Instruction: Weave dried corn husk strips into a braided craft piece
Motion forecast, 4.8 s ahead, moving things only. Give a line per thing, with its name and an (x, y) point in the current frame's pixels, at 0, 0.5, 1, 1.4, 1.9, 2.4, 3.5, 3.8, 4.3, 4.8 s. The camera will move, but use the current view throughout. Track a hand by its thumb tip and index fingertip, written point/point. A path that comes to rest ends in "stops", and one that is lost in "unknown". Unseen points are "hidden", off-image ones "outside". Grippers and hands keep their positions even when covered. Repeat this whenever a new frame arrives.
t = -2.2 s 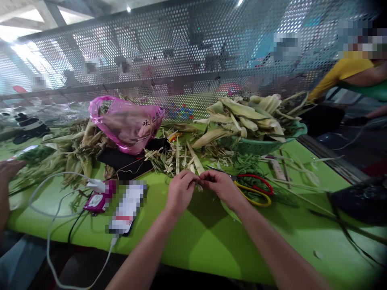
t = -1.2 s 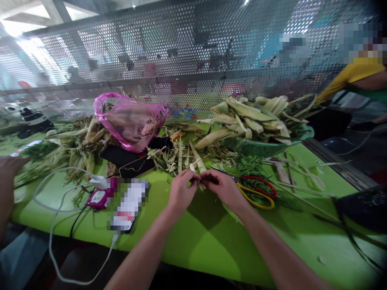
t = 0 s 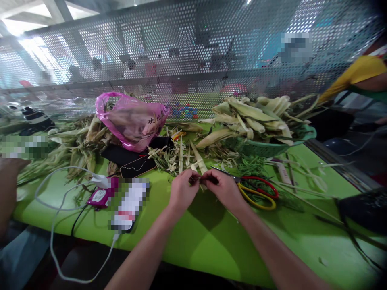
right hand: (205, 181)/(202, 180) (206, 181)/(203, 180) (205, 181)/(202, 179) (204, 181)/(199, 179) (211, 180)/(210, 181) (208, 177)/(208, 179) (207, 179)/(201, 176) (207, 181)/(204, 182) (204, 183)/(204, 186) (203, 185)/(200, 184)

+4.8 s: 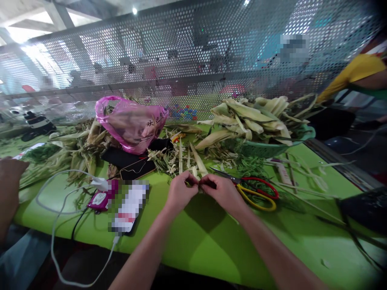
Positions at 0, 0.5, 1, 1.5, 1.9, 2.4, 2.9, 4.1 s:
braided corn husk strips: (199, 184) (199, 182) (199, 180) (202, 180) (203, 179) (202, 180) (202, 178) (205, 178)
left hand: (196, 187)/(197, 185) (193, 184)/(200, 181) (195, 181)/(202, 181) (197, 181)/(200, 182) (197, 178)/(196, 179) (197, 176)/(194, 177) (196, 174)/(194, 176) (203, 180)/(206, 175)
right hand: (203, 186)/(200, 185) (203, 186)/(201, 187) (202, 183)/(196, 180) (208, 180)/(207, 180) (212, 178)/(212, 178) (208, 178)/(206, 178) (209, 176)/(207, 176) (212, 175)/(213, 174)

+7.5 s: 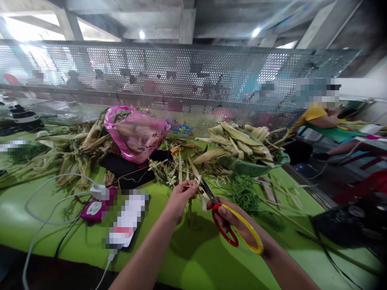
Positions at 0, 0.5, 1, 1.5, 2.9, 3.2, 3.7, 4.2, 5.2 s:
red and yellow handled scissors: (226, 216) (228, 216) (230, 210) (247, 205) (227, 204) (228, 204) (238, 208) (225, 216) (232, 207)
right hand: (219, 208)/(211, 212) (216, 206)/(215, 209) (222, 209)/(220, 200) (206, 190)/(208, 184) (226, 196)/(221, 193) (240, 211)/(231, 197) (231, 206)/(225, 194) (216, 218)/(211, 200) (216, 199)/(217, 191)

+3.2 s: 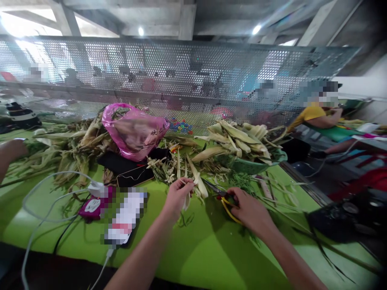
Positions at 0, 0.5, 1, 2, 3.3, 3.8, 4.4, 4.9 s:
braided corn husk strips: (190, 188) (190, 186) (190, 188) (194, 190) (198, 195) (170, 182) (193, 185) (198, 189)
red and yellow handled scissors: (226, 201) (236, 205) (223, 213) (229, 204) (208, 197) (231, 182) (221, 188) (215, 192)
left hand: (195, 183)/(193, 185) (193, 182)/(192, 184) (196, 184)/(194, 186) (196, 189)/(197, 184) (202, 200)/(202, 199) (174, 182)/(175, 176) (198, 184)/(197, 184) (201, 187)/(200, 189)
right hand: (238, 209)/(229, 195) (228, 204)/(223, 192) (214, 215)/(209, 198) (214, 197)/(215, 188) (198, 195)/(203, 182) (221, 177)/(228, 172) (211, 183)/(217, 178) (207, 186)/(214, 181)

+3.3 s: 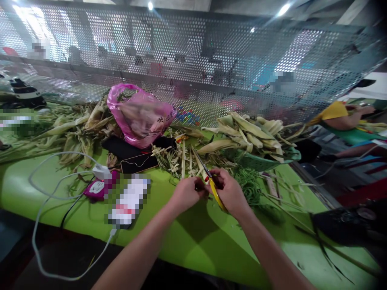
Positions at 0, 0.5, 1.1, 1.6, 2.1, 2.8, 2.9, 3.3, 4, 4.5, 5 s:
braided corn husk strips: (203, 186) (175, 171) (199, 176) (203, 180) (192, 176) (192, 174) (193, 175) (194, 176) (197, 169) (207, 178) (207, 181)
red and yellow handled scissors: (213, 188) (241, 175) (230, 181) (222, 184) (228, 187) (229, 208) (229, 208) (231, 209) (242, 209) (235, 212) (235, 213)
left hand: (206, 191)/(206, 190) (180, 171)/(182, 165) (205, 175)/(203, 175) (208, 178)/(205, 180) (201, 176)/(199, 178) (201, 173)/(199, 177) (202, 174)/(199, 177) (201, 175)/(200, 178) (198, 169)/(196, 178) (208, 177)/(202, 186) (209, 179)/(201, 190)
right hand: (203, 186)/(209, 173) (230, 169)/(238, 165) (218, 175)/(225, 170) (213, 178)/(221, 173) (217, 186)/(223, 175) (218, 211)/(215, 198) (218, 211)/(216, 199) (219, 210)/(219, 203) (231, 210)/(230, 196) (225, 212)/(221, 202) (226, 212)/(220, 203)

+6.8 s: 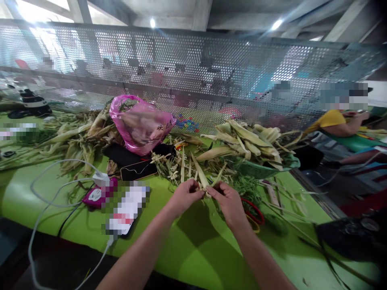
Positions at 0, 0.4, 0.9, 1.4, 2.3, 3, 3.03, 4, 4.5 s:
braided corn husk strips: (206, 189) (202, 188) (205, 186) (202, 187) (203, 181) (210, 188) stops
left hand: (207, 191)/(199, 191) (201, 190)/(196, 189) (204, 187)/(199, 186) (202, 189)/(201, 187) (198, 181)/(190, 180) (208, 190)/(208, 194) (208, 190)/(207, 194) (209, 191)/(206, 193) (212, 192)/(208, 196)
right hand: (209, 186)/(211, 193) (210, 188)/(204, 184) (211, 185)/(208, 185) (207, 189)/(204, 188) (215, 186)/(216, 186) (215, 187)/(214, 193) (215, 186)/(214, 193) (216, 184)/(217, 191) (216, 185)/(217, 189)

